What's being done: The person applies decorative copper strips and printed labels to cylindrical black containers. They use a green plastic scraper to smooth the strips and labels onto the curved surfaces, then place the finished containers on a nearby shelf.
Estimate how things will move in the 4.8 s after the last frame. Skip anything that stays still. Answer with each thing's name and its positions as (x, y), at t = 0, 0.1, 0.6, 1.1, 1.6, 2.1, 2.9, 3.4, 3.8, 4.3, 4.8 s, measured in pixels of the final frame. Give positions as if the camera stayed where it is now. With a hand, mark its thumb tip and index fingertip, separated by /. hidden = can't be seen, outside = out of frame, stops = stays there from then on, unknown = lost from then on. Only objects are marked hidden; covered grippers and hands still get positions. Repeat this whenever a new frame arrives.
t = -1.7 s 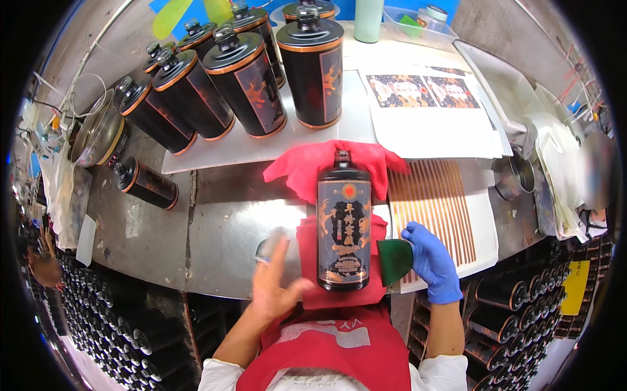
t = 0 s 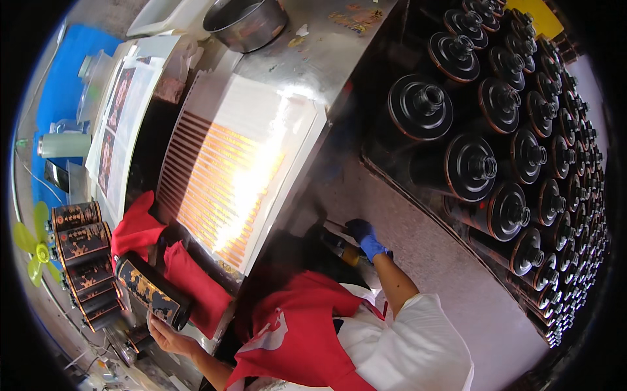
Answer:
black bottle with printed label: (152, 291) (152, 290) (166, 320) (168, 327) (166, 325) (166, 309) (150, 291) stops
large green plastic scraper: hidden hidden hidden hidden hidden hidden (254, 39) (282, 4) (283, 5) outside hidden
left hand: (154, 321)/(149, 312) (152, 322)/(149, 313) (165, 342)/(168, 329) (171, 353)/(176, 341) (172, 350)/(179, 339) (173, 332)/(180, 321) (178, 305)/(179, 295) (183, 311)/(185, 305) (180, 312)/(181, 307) (185, 317)/(175, 317) (199, 309)/(183, 305)
right hand: (348, 226)/(348, 224) (340, 210)/(341, 208) (312, 163)/(316, 158) (311, 165)/(315, 160) (315, 171)/(319, 165) (327, 181)/(330, 175) (241, 40)/(243, 9) (276, 24)/(272, 19) (283, 16)/(286, 12) outside (201, 90)/(175, 90)

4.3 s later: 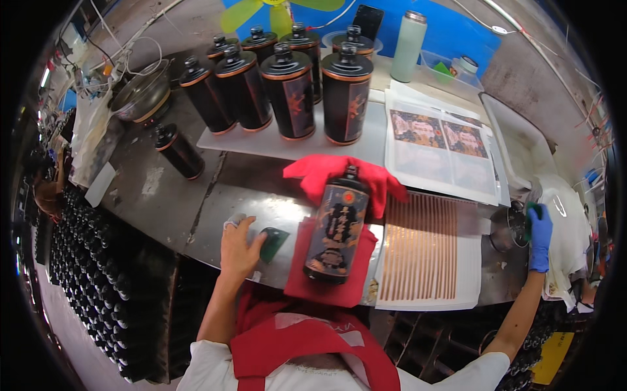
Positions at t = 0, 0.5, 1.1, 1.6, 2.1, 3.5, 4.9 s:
small rounded green scraper: (272, 242) (277, 244) (263, 232) (312, 218) (301, 213) (294, 277) (245, 241)
large green plastic scraper: (532, 217) hidden hidden (372, 234) (380, 236) (338, 293) (357, 301)
left hand: (261, 236)/(251, 220) (280, 251)/(275, 230) (266, 226)/(261, 214) (314, 203)/(308, 192) (306, 203)/(301, 197) (288, 291)/(297, 289) (271, 256)/(264, 225)
right hand: (531, 212)/(534, 206) (486, 236)/(487, 218) (357, 187)/(350, 176) (366, 231)/(381, 219) (377, 226)/(389, 215) (341, 307)/(336, 296) (359, 305)/(362, 293)

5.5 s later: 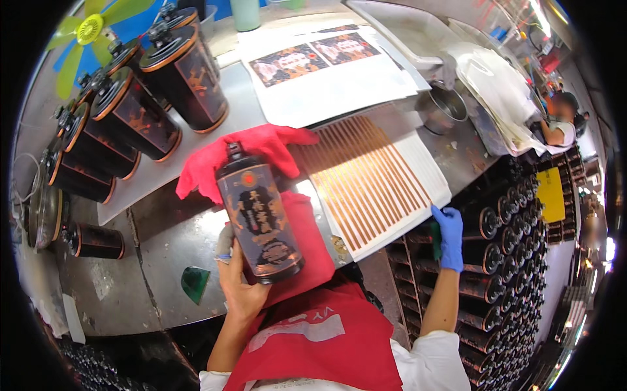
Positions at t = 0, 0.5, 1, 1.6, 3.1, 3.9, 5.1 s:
black bottle with printed label: (259, 217) (262, 216) (232, 203) (232, 203) (257, 213) (270, 220) (270, 220)
large green plastic scraper: (436, 239) (448, 243) (431, 214) (398, 167) (389, 164) (419, 175) (398, 157)
thin copper strip: (407, 176) (418, 186) (335, 264) (287, 161) (292, 162) (312, 157) (290, 158)
left hand: (277, 262)/(245, 229) (276, 268)/(241, 234) (301, 266)/(314, 232) (220, 190)/(216, 185) (229, 177)/(218, 181) (245, 191)/(243, 178) (225, 180)/(226, 179)
right hand: (433, 207)/(439, 209) (444, 202)/(433, 205) (364, 257)/(363, 233) (370, 138)/(374, 140) (363, 138)/(368, 141) (388, 160)/(400, 139) (378, 128)/(384, 128)

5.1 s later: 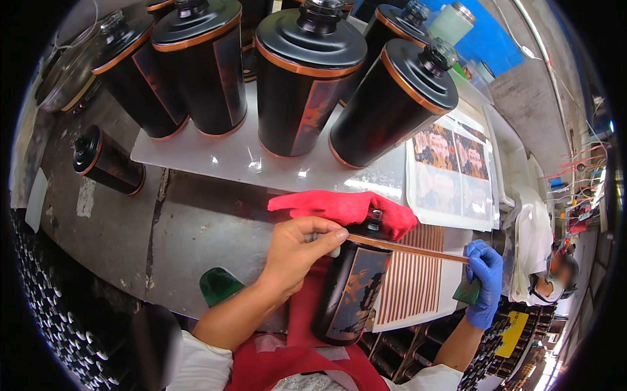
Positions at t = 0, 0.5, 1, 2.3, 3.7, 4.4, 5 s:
black bottle with printed label: (354, 283) (354, 283) (354, 283) (343, 268) (326, 272) (328, 273) (344, 280)
large green plastic scraper: (467, 290) (467, 289) (470, 287) (446, 272) (421, 283) (403, 286) (414, 275)
thin copper strip: (407, 249) (408, 252) (411, 251) (377, 238) (368, 242) (357, 240) (373, 243)
left hand: (344, 235)/(342, 231) (345, 236)/(342, 233) (347, 238)/(344, 235) (358, 352)/(365, 315) (338, 341)/(349, 307) (351, 346)/(358, 305) (353, 230)/(320, 182)
right hand: (470, 261)/(472, 263) (471, 261)/(472, 263) (476, 259)/(477, 261) (437, 244)/(439, 246) (398, 248)/(392, 250) (381, 243)/(380, 245) (427, 229)/(413, 236)

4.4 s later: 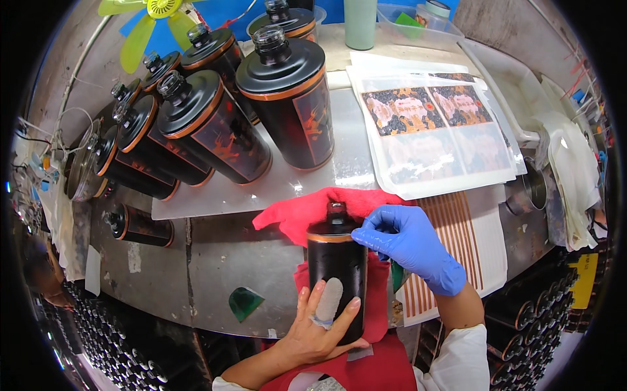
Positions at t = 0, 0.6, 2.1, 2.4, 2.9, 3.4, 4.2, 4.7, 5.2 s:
large green plastic scraper: (397, 275) (428, 257) (393, 243) (385, 246) (376, 247) (370, 244) (413, 274) (470, 314) (481, 336)
thin copper strip: hidden hidden hidden hidden hidden hidden hidden (474, 243) (482, 280)
left hand: (367, 345)/(358, 302) (316, 230)/(276, 195) (353, 341)/(314, 292) (343, 334)/(305, 279) (351, 329)/(355, 310) (356, 329)/(340, 299) (340, 331)/(302, 286) (344, 326)/(307, 283) (347, 331)/(310, 284)
right hand: (357, 234)/(362, 236) (429, 202)/(416, 215) (385, 234)/(394, 212) (383, 232)/(388, 214) (375, 234)/(382, 212) (371, 232)/(378, 212) (426, 260)/(421, 247) (482, 287)/(485, 290) (493, 312)/(489, 305)

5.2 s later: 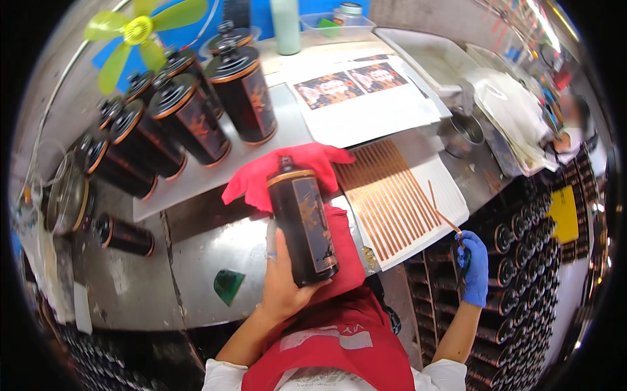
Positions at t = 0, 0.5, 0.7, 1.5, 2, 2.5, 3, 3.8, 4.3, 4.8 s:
large green plastic scraper: (464, 266) (434, 315) (442, 283) (432, 261) (434, 264) (427, 260) (421, 256) (399, 270) (379, 288) (361, 295)
thin copper strip: (443, 215) (370, 289) (356, 278) (360, 261) (360, 262) (355, 265) (353, 264) (344, 270) (321, 279) (309, 283)
left hand: (326, 278)/(278, 231) (353, 274)/(381, 277) (309, 298)/(315, 300) (305, 281)/(298, 284) (307, 278)/(291, 274) (307, 281)/(287, 273) (339, 288)/(313, 254) (324, 276)/(324, 238) (322, 288)/(275, 237) (321, 285)/(273, 234)
right hand: (466, 240)/(460, 235) (388, 294)/(387, 283) (404, 265)/(408, 257) (415, 236)/(417, 241) (417, 242)/(419, 244) (405, 240)/(407, 241) (398, 240)/(401, 237) (369, 256)/(371, 253) (346, 273)/(349, 270) (331, 276)/(337, 272)

